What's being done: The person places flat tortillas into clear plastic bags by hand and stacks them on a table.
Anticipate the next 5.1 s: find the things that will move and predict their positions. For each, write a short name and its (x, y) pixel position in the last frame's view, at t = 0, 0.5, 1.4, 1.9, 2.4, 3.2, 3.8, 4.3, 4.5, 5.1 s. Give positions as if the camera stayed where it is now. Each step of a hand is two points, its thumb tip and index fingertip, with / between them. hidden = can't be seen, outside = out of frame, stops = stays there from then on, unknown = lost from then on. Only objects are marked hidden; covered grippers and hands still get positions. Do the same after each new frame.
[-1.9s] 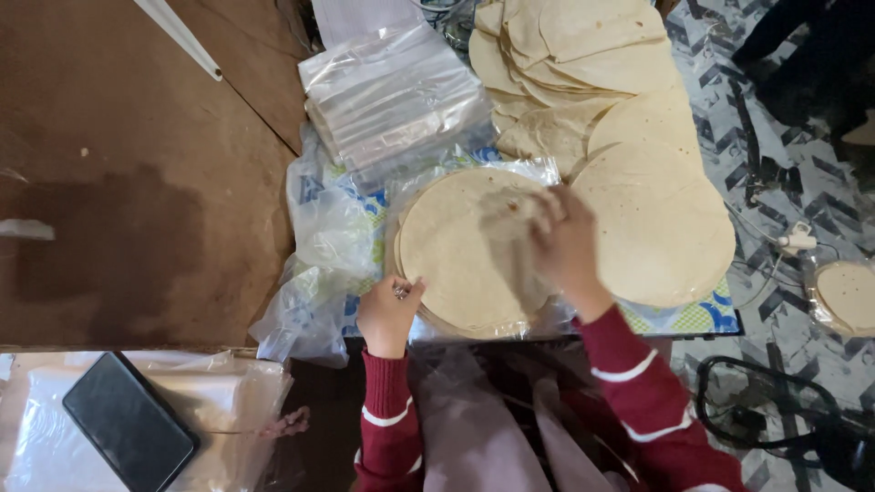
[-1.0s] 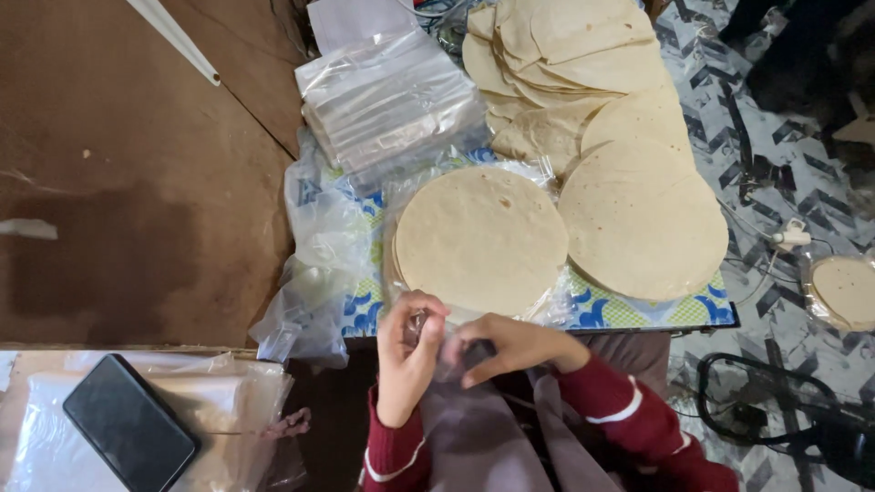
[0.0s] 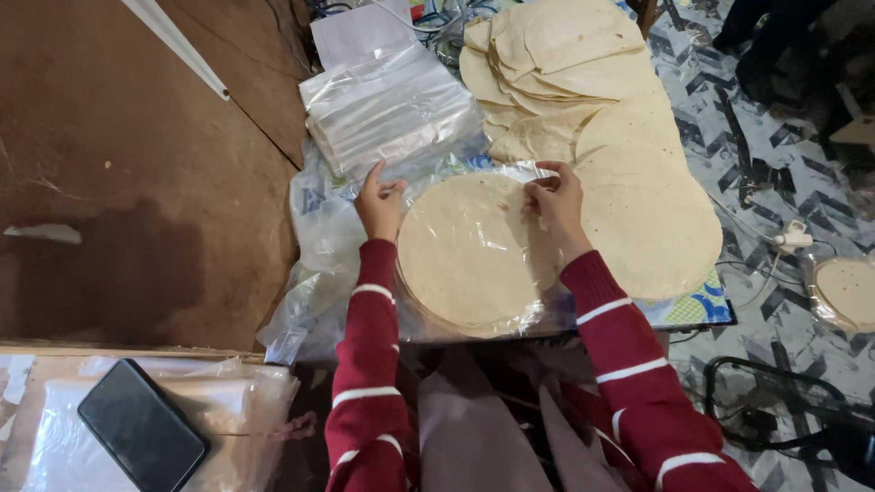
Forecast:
creased round tortilla: (640, 221) (640, 221) (640, 221) (640, 221) (640, 221) (640, 221) (640, 221) (647, 234) (650, 232) (724, 475)
left hand: (404, 186)/(383, 162) (402, 238)/(367, 218) (409, 319)/(384, 292) (405, 327)/(378, 295) (422, 289)/(402, 245) (479, 272)/(428, 230) (475, 273)/(426, 232) (473, 274)/(425, 232) (471, 274)/(425, 233) (646, 469)/(658, 382)
right hand: (531, 186)/(537, 166) (543, 232)/(562, 195) (568, 310)/(578, 265) (576, 313)/(585, 267) (559, 262)/(571, 216) (658, 177)/(676, 158) (663, 168)/(668, 167) (648, 165)/(655, 151) (660, 201)/(658, 191) (772, 465)/(780, 474)

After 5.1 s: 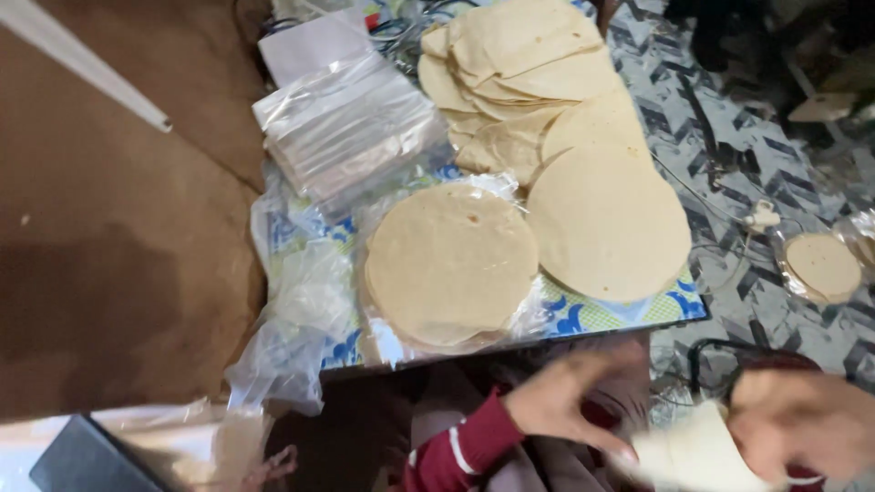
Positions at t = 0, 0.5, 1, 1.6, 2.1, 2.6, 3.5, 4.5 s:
creased round tortilla: (690, 455) (564, 393) (424, 246) (442, 251) (443, 262) (440, 268) (440, 274) (441, 259)
left hand: (620, 456)/(625, 368) (447, 382)/(502, 347) (373, 249)/(375, 235) (367, 251)/(381, 237) (373, 264)/(361, 236) (400, 269)/(390, 248) (393, 268)/(366, 233) (376, 255)/(321, 242)
right hand: (735, 439)/(744, 447) (633, 324)/(620, 330) (498, 218)/(496, 210) (529, 214)/(518, 221) (510, 236)/(499, 223) (462, 241)/(454, 240) (442, 284)/(467, 239) (492, 214)/(501, 189)

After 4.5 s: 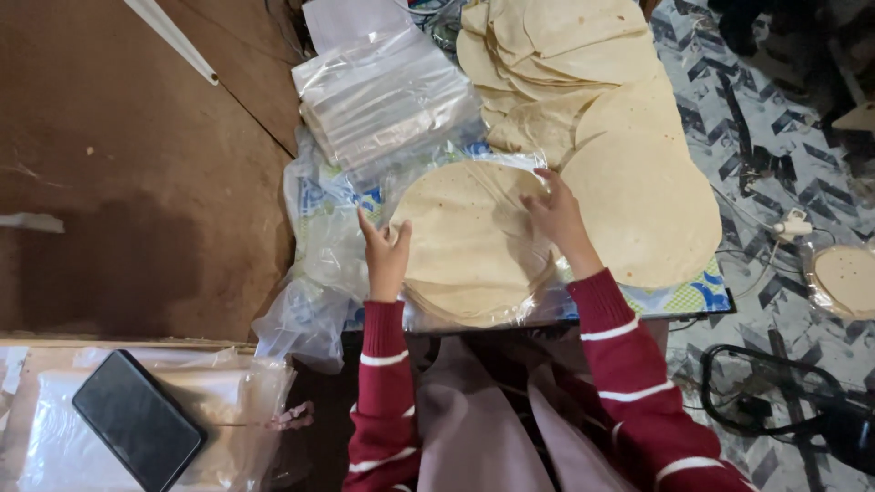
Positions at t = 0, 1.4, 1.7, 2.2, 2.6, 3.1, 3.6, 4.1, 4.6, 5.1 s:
clear plastic sheet: hidden hidden hidden (388, 108) (388, 107) (455, 236) (456, 287) (441, 280) (443, 271) (634, 245)
left hand: (408, 225)/(355, 206) (460, 251)/(426, 219) (483, 272)/(454, 212) (389, 175)/(389, 169) (364, 137)/(359, 141) (512, 273)/(504, 247) (478, 297)/(477, 272) (426, 300)/(424, 287) (480, 337)/(443, 281) (251, 366)/(236, 337)
right hand: (527, 196)/(539, 173) (507, 245)/(514, 204) (484, 264)/(494, 210) (463, 242)/(467, 203) (463, 242)/(467, 203) (508, 225)/(498, 218) (511, 256)/(505, 265) (503, 289)/(502, 289) (475, 314)/(488, 307) (725, 251)/(718, 239)

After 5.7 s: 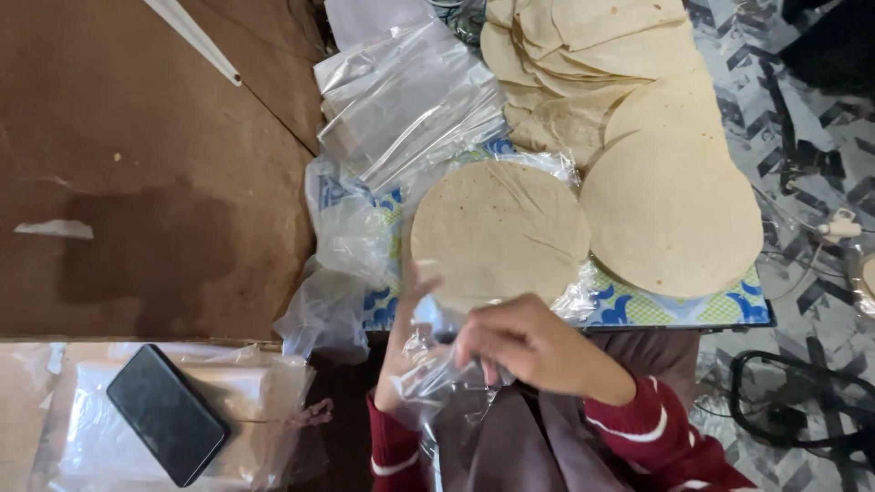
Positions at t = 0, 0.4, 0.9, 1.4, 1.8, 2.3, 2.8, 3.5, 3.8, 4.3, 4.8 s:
clear plastic sheet: (458, 369) (479, 249) (486, 237) (493, 242) stops
clear plastic sheet: (437, 403) (428, 356) (423, 364) (423, 382) (423, 389) (470, 383) hidden hidden hidden hidden hidden
left hand: (455, 344)/(430, 279) (408, 248)/(415, 251) (416, 266)/(418, 274) (419, 295)/(422, 297) (407, 321)/(406, 316) (481, 353)/(480, 318) (492, 330)/(488, 292) stops
right hand: (478, 333)/(471, 348) (548, 165)/(534, 189) (561, 222)/(561, 201) (573, 278)/(583, 229) (603, 272)/(611, 242) (618, 273)/(623, 260) (715, 197)/(736, 185) (714, 176)/(718, 165) (704, 172)/(713, 170) (707, 172)/(712, 161) (683, 162)/(685, 151)

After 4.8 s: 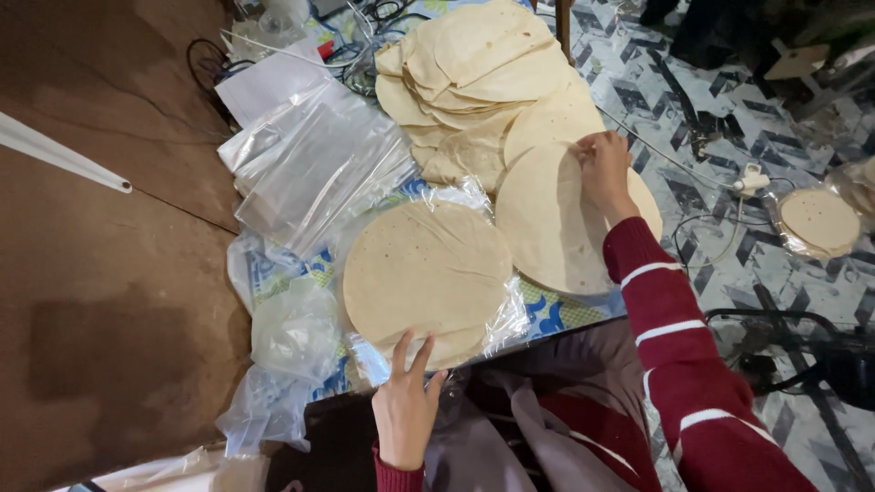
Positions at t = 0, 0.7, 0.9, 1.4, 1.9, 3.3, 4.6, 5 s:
smooth round tortilla: (577, 217) (572, 205) (576, 200) (647, 429) (443, 261) (416, 280) stops
clear plastic sheet: hidden hidden hidden hidden (442, 425) (419, 386) (426, 408) (421, 412)
left hand: (443, 371)/(429, 332) (443, 368)/(427, 332) (446, 365)/(429, 332) (586, 427)/(562, 354) (357, 314)/(369, 298) (356, 303)/(357, 314) (391, 343)/(362, 336) (396, 352)/(382, 332)
right hand: (580, 156)/(579, 146) (593, 223)/(584, 202) (622, 251)/(617, 243) (703, 405)/(698, 403) (515, 213)/(514, 193) (450, 199)/(450, 195) (476, 276)/(461, 228) (448, 268)/(432, 245)

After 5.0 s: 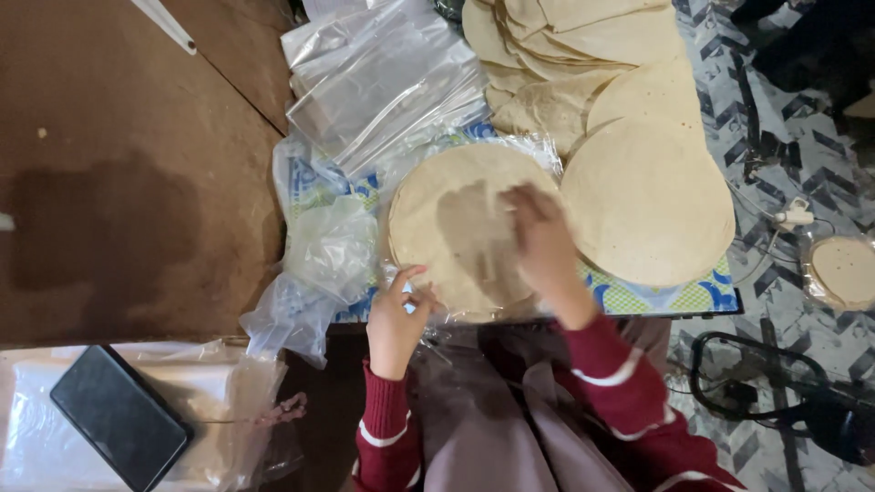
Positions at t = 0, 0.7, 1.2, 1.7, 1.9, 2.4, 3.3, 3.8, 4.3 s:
clear plastic sheet: (444, 355) (455, 343) (534, 306) (486, 222) (476, 224) (477, 229) (486, 231) stops
left hand: (433, 291)/(423, 268) (403, 294)/(407, 285) (382, 305)/(450, 243) (419, 187)/(424, 188) (402, 180)/(396, 188) (407, 234)/(402, 242) (428, 235)/(407, 209) (499, 249)/(453, 168) (506, 266)/(500, 233)
right hand: (509, 224)/(502, 196) (478, 290)/(436, 296) (525, 258)/(534, 256) (531, 172)/(533, 143) (523, 164)/(541, 133) (563, 239)/(585, 187) (568, 252)/(602, 184) (493, 220)/(526, 161) (585, 207)/(614, 169)

